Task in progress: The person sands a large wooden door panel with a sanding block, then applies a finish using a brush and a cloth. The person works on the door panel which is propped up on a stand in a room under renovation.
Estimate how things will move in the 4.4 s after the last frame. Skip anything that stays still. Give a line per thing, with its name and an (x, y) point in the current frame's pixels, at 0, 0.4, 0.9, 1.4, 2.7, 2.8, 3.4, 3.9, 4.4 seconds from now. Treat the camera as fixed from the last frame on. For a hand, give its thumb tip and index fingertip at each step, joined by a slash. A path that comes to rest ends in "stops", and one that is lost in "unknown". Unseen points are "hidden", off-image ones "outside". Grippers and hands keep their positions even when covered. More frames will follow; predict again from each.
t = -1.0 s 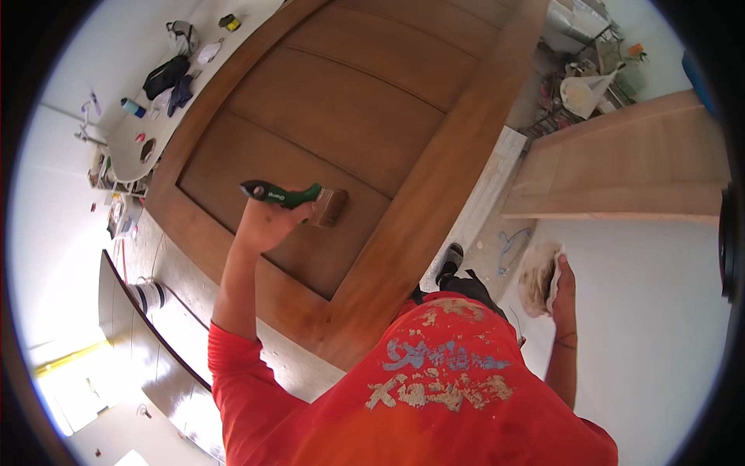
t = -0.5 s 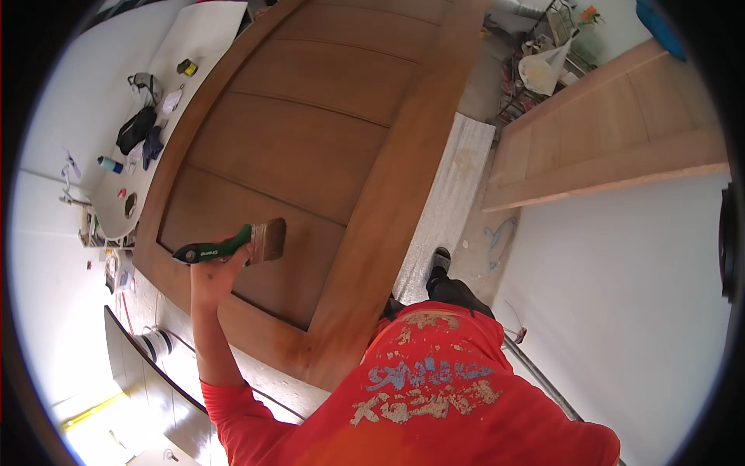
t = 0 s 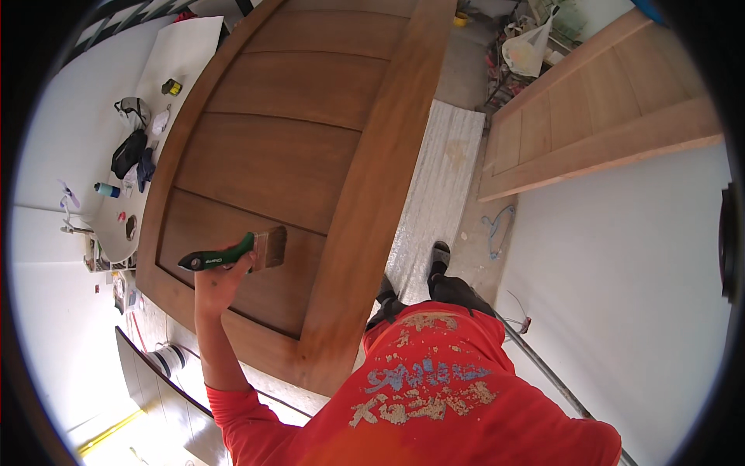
green-handled paintbrush: (239, 253) (264, 252) (287, 250) (240, 236) (497, 159) (483, 150) (178, 183) (223, 203) (184, 169)
stained white cloth: hidden hidden hidden hidden (478, 138) (471, 132) (476, 99) (452, 90) (444, 78)
left hand: (249, 255)/(245, 246) (275, 257)/(274, 247) (293, 259)/(292, 252) (244, 240)/(241, 238) (508, 163)/(499, 143) (487, 162)/(476, 141) (182, 186)/(177, 178) (230, 209)/(223, 198) (190, 171)/(183, 166)
right hand: (498, 359)/(497, 362) (506, 349)/(505, 352) (516, 335)/(516, 338) (522, 332)/(522, 334) (496, 120)/(478, 140) (485, 115)/(474, 133) (488, 73)/(464, 78) (458, 62)/(435, 73) (449, 50)/(425, 62)

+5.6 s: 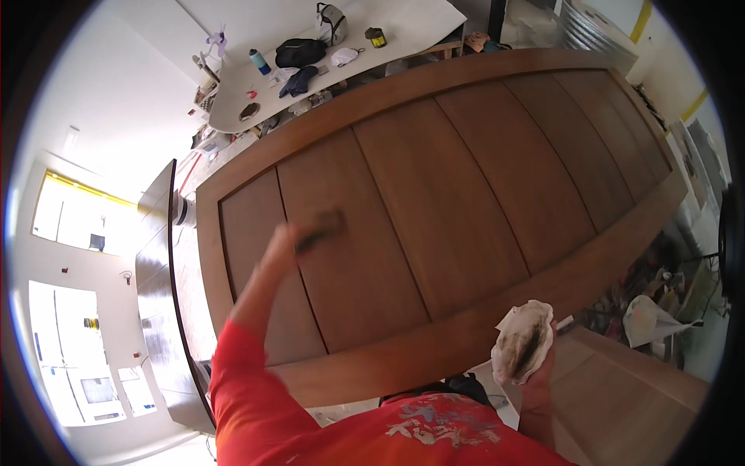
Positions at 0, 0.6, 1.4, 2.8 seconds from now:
green-handled paintbrush: (320, 231) (308, 150) (330, 138) (568, 420)
stained white cloth: (523, 343) (522, 343) (522, 343) (601, 396)
left hand: (313, 247)/(321, 229) (310, 163)/(312, 150) (330, 147)/(333, 134) (568, 415)/(579, 406)

